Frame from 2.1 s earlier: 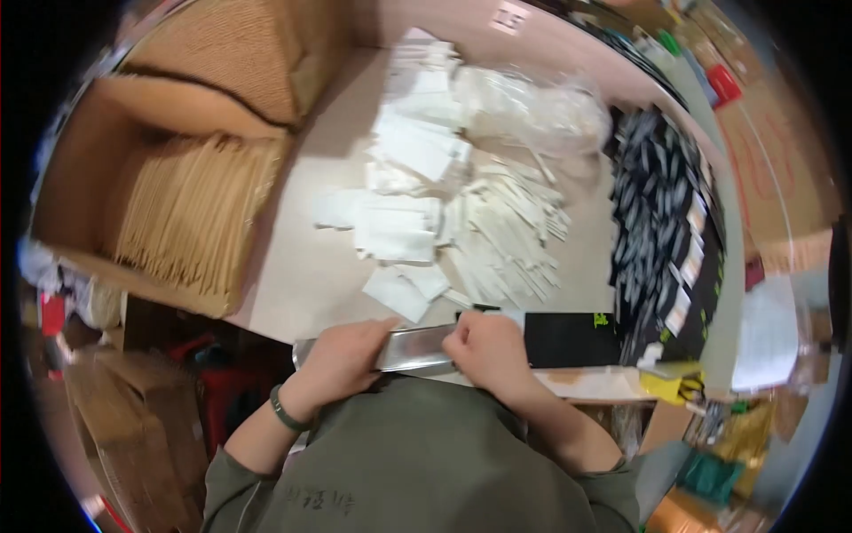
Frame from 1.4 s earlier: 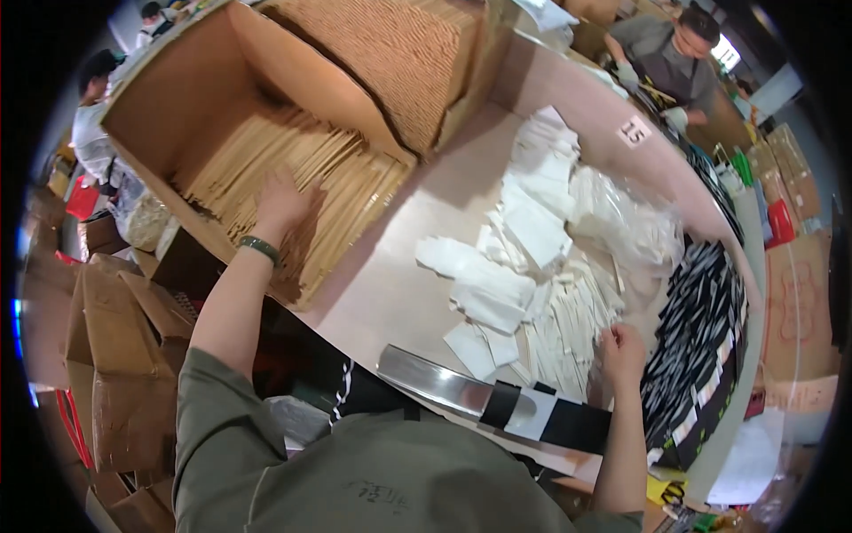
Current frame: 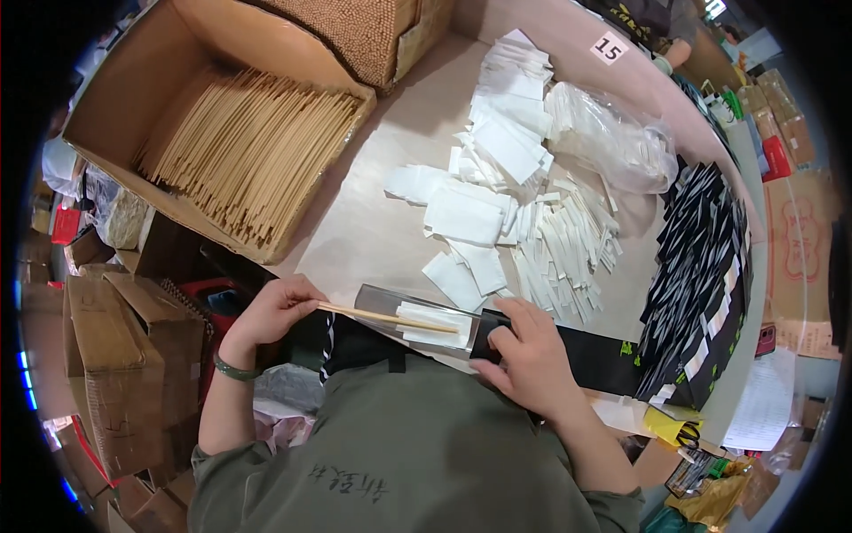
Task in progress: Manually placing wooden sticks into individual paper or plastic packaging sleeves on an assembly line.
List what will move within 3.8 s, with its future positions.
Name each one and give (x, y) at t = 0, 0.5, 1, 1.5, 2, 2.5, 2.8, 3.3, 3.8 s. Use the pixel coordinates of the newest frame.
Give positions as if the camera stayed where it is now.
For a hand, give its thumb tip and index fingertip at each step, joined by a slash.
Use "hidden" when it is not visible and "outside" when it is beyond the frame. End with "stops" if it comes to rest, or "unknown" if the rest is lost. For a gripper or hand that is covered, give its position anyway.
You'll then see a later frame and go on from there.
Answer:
metal scoop: (437, 324) (437, 324) (470, 237) (467, 303) (452, 321) stops
black paper sleeve: (562, 356) (549, 353) (737, 320) hidden hidden hidden hidden hidden hidden
black paper sleeve: hidden (589, 350) (589, 350) (585, 367) (583, 354) (570, 351) stops
pair of wooden chopsticks: (386, 317) (463, 298) hidden hidden hidden hidden hidden hidden hidden
pair of wooden chopsticks: hidden hidden hidden hidden hidden hidden hidden (210, 152) (407, 276)
white folded napkin: hidden hidden hidden hidden hidden hidden hidden (480, 281) (424, 316)
left hand: (318, 305)/(325, 304) (453, 309)/(456, 298) (427, 279)/(415, 258) (432, 328)/(426, 294) (436, 347)/(455, 297) (280, 176)/(265, 160) (268, 201)/(264, 180) (264, 214)/(268, 212) (338, 292)/(345, 289)
right hand: (485, 357)/(501, 343) (480, 349)/(492, 329) (674, 266)/(685, 267) (491, 349)/(514, 345) (473, 330)/(482, 330) (578, 253)/(588, 257) (577, 257)/(579, 255) (507, 298)/(514, 296) (446, 339)/(456, 330)

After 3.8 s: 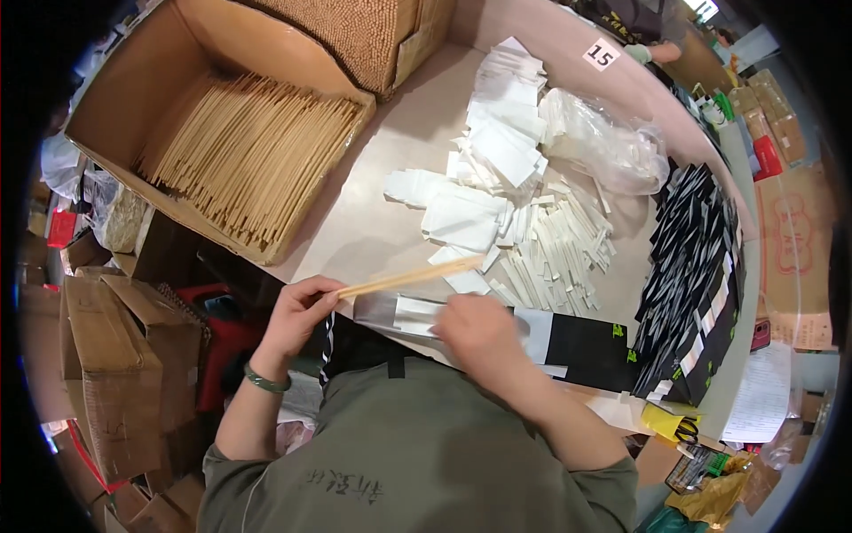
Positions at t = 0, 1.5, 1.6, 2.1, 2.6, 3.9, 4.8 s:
metal scoop: (434, 320) (509, 320) (483, 290) (473, 314) (453, 301) (453, 301) (539, 333)
black paper sleeve: hidden (593, 358) (584, 357) (565, 339) (552, 335) (551, 346) hidden
pair of wooden chopsticks: hidden hidden hidden hidden (297, 156) (446, 301) hidden
left hand: (335, 295)/(342, 293) (451, 359)/(457, 327) (432, 322)/(429, 289) (424, 326)/(459, 280) (265, 197)/(259, 190) (432, 296)/(435, 290) (472, 380)/(477, 339)
right hand: (443, 340)/(452, 331) (516, 354)/(541, 341) (509, 340)/(531, 344) (491, 297)/(491, 300) (522, 245)/(522, 237) (466, 346)/(481, 325) (545, 383)/(557, 342)

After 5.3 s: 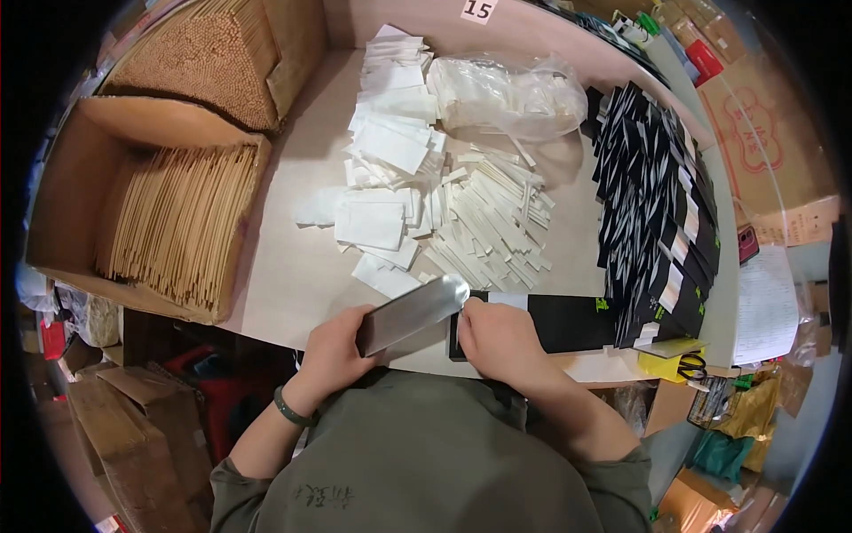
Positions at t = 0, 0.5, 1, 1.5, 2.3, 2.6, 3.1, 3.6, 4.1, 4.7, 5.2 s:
metal scoop: (413, 314) (439, 327) (405, 307) (381, 319) (381, 319) (381, 319) (381, 319) (377, 315) (439, 313) (411, 322) (378, 319)
black paper sleeve: (535, 324) (544, 327) (532, 324) (491, 316) (491, 316) (491, 316) (486, 318) (525, 325) (709, 191) hidden hidden
black paper sleeve: hidden hidden hidden hidden hidden hidden hidden hidden (538, 328) (537, 325) (507, 321)
pair of wooden chopsticks: hidden hidden hidden hidden (256, 252) (307, 252) (371, 316) hidden hidden hidden hidden
white folded napkin: hidden hidden hidden hidden (370, 227) (350, 319) (370, 309) hidden hidden hidden hidden
left hand: (375, 350)/(371, 313) (396, 381)/(404, 341) (368, 345)/(366, 308) (252, 254)/(233, 229) (270, 300)/(275, 295) (272, 308)/(277, 302) (348, 315)/(344, 312) (377, 341)/(357, 279) (410, 370)/(403, 342) (368, 351)/(368, 315) (242, 247)/(222, 224)
right hand: (455, 320)/(475, 331) (481, 352)/(494, 332) (452, 321)/(470, 326) (515, 205)/(527, 216) (386, 245)/(392, 244) (371, 324)/(377, 319) (411, 346)/(423, 329) (418, 337)/(400, 313) (537, 316)/(540, 281) (459, 321)/(472, 324) (505, 231)/(518, 234)

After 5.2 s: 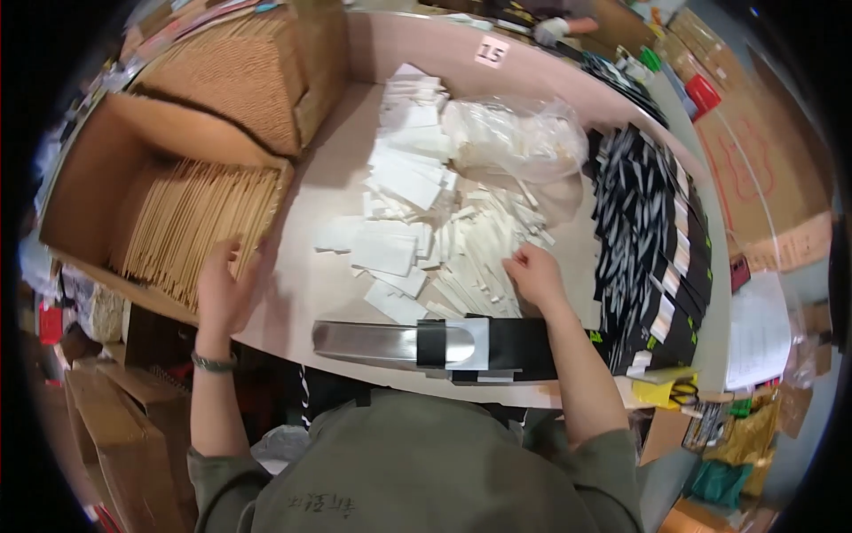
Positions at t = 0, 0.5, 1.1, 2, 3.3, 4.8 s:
metal scoop: (394, 344) (394, 344) (394, 344) (394, 344) (413, 318) (383, 339)
black paper sleeve: hidden hidden hidden hidden (536, 348) (507, 345)
pair of wooden chopsticks: hidden hidden (361, 274) (391, 332) hidden hidden
white folded napkin: hidden (385, 245) (373, 341) (393, 323) hidden hidden
left hand: (257, 263)/(238, 239) (206, 269)/(204, 266) (332, 323)/(334, 322) (382, 341)/(374, 333) (389, 358)/(377, 331) (207, 274)/(203, 265)
right hand: (505, 262)/(517, 265) (401, 266)/(406, 263) (408, 346)/(412, 345) (412, 379)/(421, 359) (458, 350)/(483, 345) (403, 344)/(408, 342)

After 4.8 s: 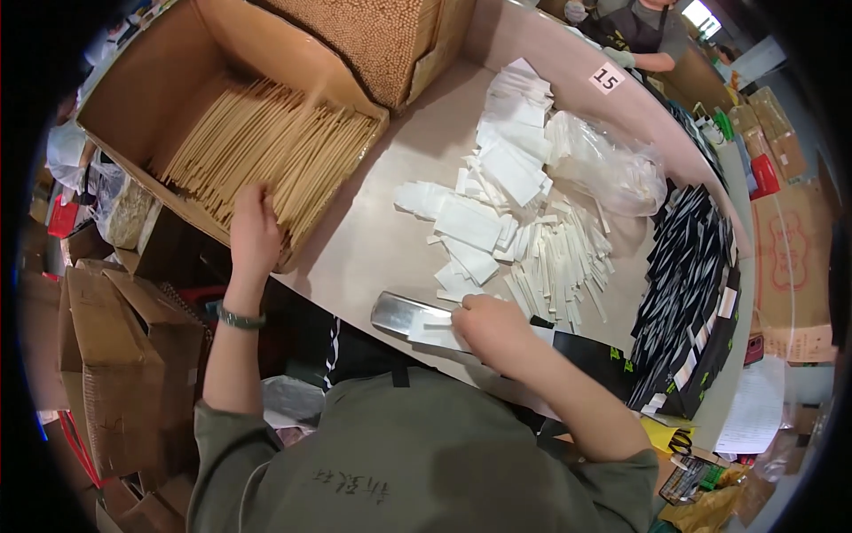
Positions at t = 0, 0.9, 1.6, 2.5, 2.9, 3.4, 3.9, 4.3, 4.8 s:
metal scoop: (442, 329) (442, 329) (408, 260) (519, 361) (505, 273) (479, 318) (469, 328) (457, 321) (457, 321)
black paper sleeve: (562, 357) (556, 366) (703, 318) hidden hidden hidden hidden hidden hidden
black paper sleeve: hidden hidden (550, 359) (572, 360) (584, 361) (585, 366) (568, 364) stops
pair of wooden chopsticks: (286, 149) (461, 310) hidden hidden hidden hidden hidden hidden hidden
left hand: (272, 201)/(270, 189) (441, 311)/(446, 299) (389, 288)/(376, 267) (486, 396)/(495, 358) (465, 300)/(459, 280) (440, 341)/(450, 303) (434, 322)/(452, 267) (276, 217)/(270, 210) (332, 259)/(340, 259)
right hand: (464, 329)/(468, 329) (478, 354)/(489, 331) (719, 309)/(729, 312) (535, 365)/(541, 339) (517, 336)/(539, 351) (515, 338)/(526, 343) (543, 265)/(546, 270) (573, 259)/(574, 253) (482, 248)/(488, 247)

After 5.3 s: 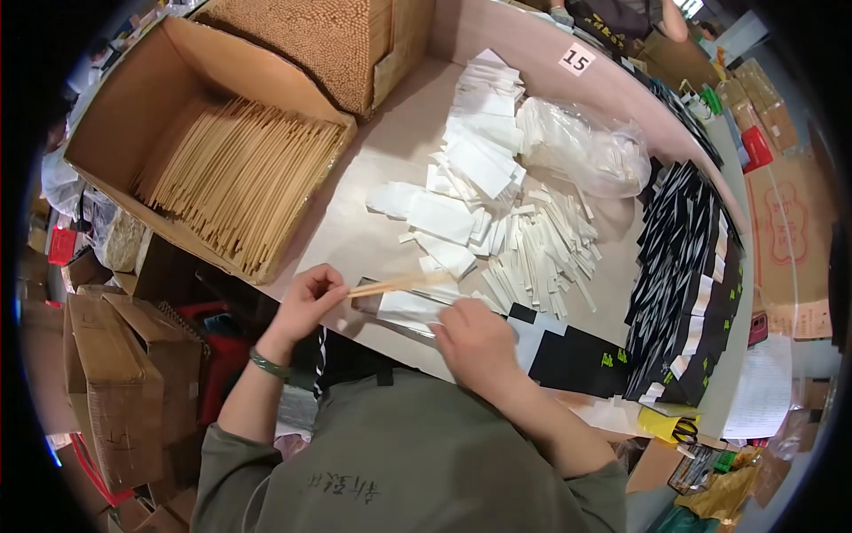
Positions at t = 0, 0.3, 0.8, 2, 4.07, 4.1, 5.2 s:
metal scoop: (429, 313) (429, 313) (438, 328) (431, 337) (424, 325) (424, 325) (540, 384)
pair of wooden chopsticks: (397, 284) (447, 322) hidden hidden hidden hidden hidden
white folded napkin: hidden hidden hidden (440, 218) (428, 337) (442, 326) hidden
left hand: (346, 291)/(342, 292) (434, 327)/(433, 317) (428, 334)/(431, 291) (412, 353)/(435, 316) (395, 323)/(388, 317) (419, 328)/(413, 321) (483, 417)/(488, 388)
right hand: (439, 336)/(449, 328) (460, 363)/(477, 346) (470, 358)/(459, 334) (472, 345)/(482, 348) (466, 374)/(481, 356) (462, 375)/(476, 356) (509, 374)/(516, 353)

